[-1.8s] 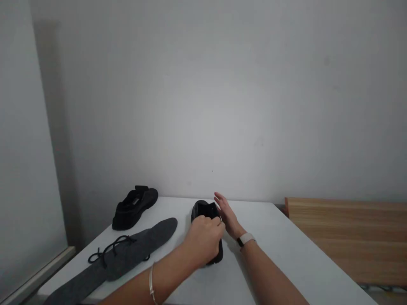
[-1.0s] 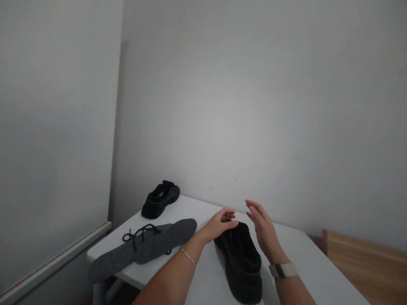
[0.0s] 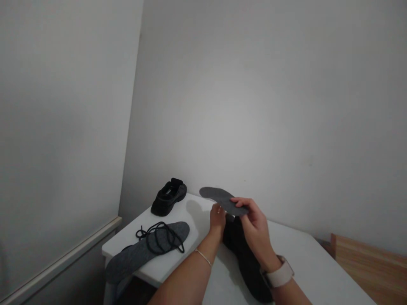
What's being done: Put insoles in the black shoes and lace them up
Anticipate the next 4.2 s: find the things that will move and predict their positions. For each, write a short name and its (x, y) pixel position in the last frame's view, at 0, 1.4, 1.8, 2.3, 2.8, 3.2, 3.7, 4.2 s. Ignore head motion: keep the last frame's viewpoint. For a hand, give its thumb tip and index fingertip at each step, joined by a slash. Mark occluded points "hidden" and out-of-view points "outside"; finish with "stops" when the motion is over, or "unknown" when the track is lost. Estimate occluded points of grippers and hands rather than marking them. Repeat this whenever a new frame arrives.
black shoe: (247, 258) (255, 261) (255, 261) (255, 261) (256, 262) (258, 264) stops
gray insole: (223, 200) (274, 221) (271, 242) (256, 241) hidden hidden hidden hidden
left hand: (219, 196)/(227, 200) (251, 227)/(252, 222) (237, 218)/(244, 217) (237, 228)/(240, 213) (236, 229)/(241, 213) (237, 228)/(243, 213) stops
right hand: (240, 212)/(236, 207) (292, 230)/(288, 233) (298, 245)/(293, 251) (273, 243)/(270, 246) (246, 232)/(244, 232) (249, 242)/(246, 238) (248, 235)/(245, 234) (252, 244)/(250, 242)

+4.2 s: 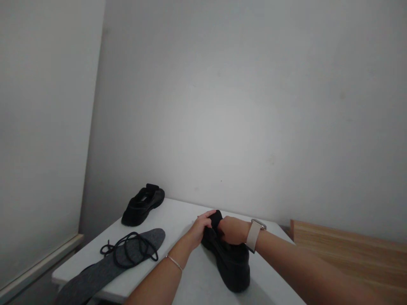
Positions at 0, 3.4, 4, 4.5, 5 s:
black shoe: (228, 258) (220, 260) stops
black shoelace: (134, 248) (194, 206) (220, 206) (211, 212) (216, 218)
left hand: (211, 227)/(218, 212) (216, 212)/(212, 196) (201, 202)/(205, 200) (210, 210)/(213, 208) (189, 198)/(188, 200)
right hand: (223, 239)/(222, 238) (196, 184)/(198, 186) (224, 201)/(222, 202) (203, 210)/(201, 209) (240, 216)/(236, 217)

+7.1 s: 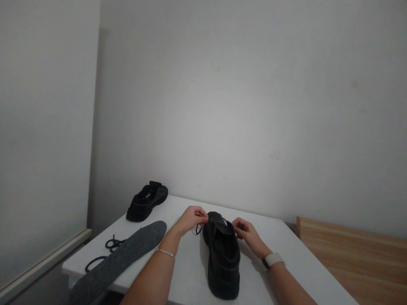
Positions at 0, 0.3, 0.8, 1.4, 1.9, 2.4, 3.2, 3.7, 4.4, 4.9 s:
black shoelace: (200, 227) (200, 227) (200, 227) (200, 228) (201, 228) (202, 229) (210, 223) (209, 221) (216, 210) (219, 208)
left hand: (210, 220)/(208, 219) (210, 220)/(208, 219) (209, 221)/(207, 219) (209, 221)/(207, 219) (209, 222)/(208, 222) (207, 224)/(212, 217) (210, 223)/(212, 220) (208, 224)/(211, 220) (208, 211)/(209, 210) (224, 205)/(220, 204)
right hand: (231, 227)/(233, 230) (232, 225)/(233, 229) (231, 225)/(231, 228) (230, 226)/(230, 229) (230, 224)/(230, 227) (231, 222)/(226, 219) (222, 219)/(218, 219) (217, 220)/(213, 221) (221, 207)/(221, 209) (221, 207)/(219, 207)

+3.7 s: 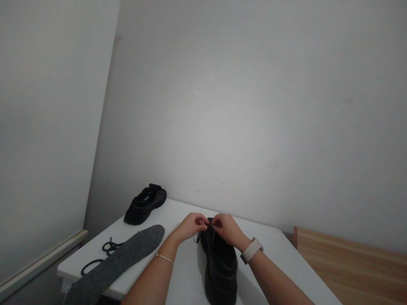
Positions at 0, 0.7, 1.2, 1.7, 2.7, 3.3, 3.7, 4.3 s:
black shoelace: (207, 228) (216, 216) (219, 215) (217, 213) (240, 190) stops
left hand: (206, 230)/(209, 226) (207, 217)/(208, 216) (223, 212)/(219, 211) (221, 209)/(220, 205) (222, 221)/(218, 225) (247, 167)/(247, 164) (247, 155)/(245, 160) (255, 163)/(253, 168)
right hand: (216, 227)/(212, 228) (222, 214)/(222, 216) (221, 214)/(220, 214) (223, 215)/(221, 215) (266, 156)/(268, 157) (255, 157)/(257, 158) (253, 158)/(253, 158) (253, 156)/(251, 155)

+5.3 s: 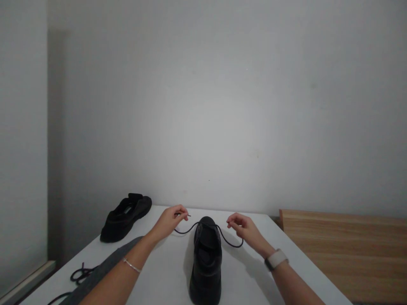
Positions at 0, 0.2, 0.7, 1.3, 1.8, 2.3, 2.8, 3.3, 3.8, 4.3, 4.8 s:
black shoelace: (214, 226) (215, 227) (210, 227) (208, 226) (207, 227) (208, 226) (210, 226) (210, 227) (207, 229) (209, 228) (203, 228)
left hand: (188, 213)/(187, 217) (196, 224)/(195, 225) (196, 228)/(197, 228) stops
right hand: (229, 222)/(229, 223) (222, 227)/(220, 229) (218, 232)/(219, 233) (217, 231)/(218, 233) (217, 231)/(217, 233) (219, 231)/(218, 234) (220, 231)/(218, 234) (220, 230)/(217, 232) (217, 230)/(215, 232) (218, 231)/(215, 227) (213, 236)/(212, 229)

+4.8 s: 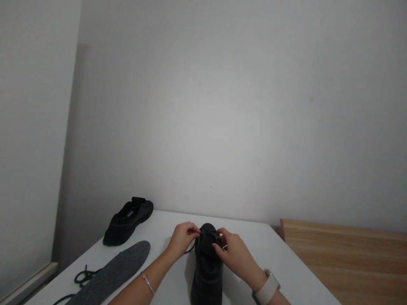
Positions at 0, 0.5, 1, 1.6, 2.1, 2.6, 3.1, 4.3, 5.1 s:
black shoelace: (206, 235) (211, 235) (213, 228) (218, 231) (213, 235) (216, 239) (216, 234) (215, 216) (219, 211)
left hand: (199, 233)/(201, 235) (205, 239)/(209, 236) (209, 219)/(212, 220) (198, 188)/(196, 190) (208, 232)/(198, 241) (210, 242)/(203, 245) (212, 227)/(206, 236) (220, 222)/(217, 216) (217, 214)/(217, 213)
right hand: (216, 243)/(214, 235) (219, 238)/(213, 239) (218, 225)/(212, 225) unknown

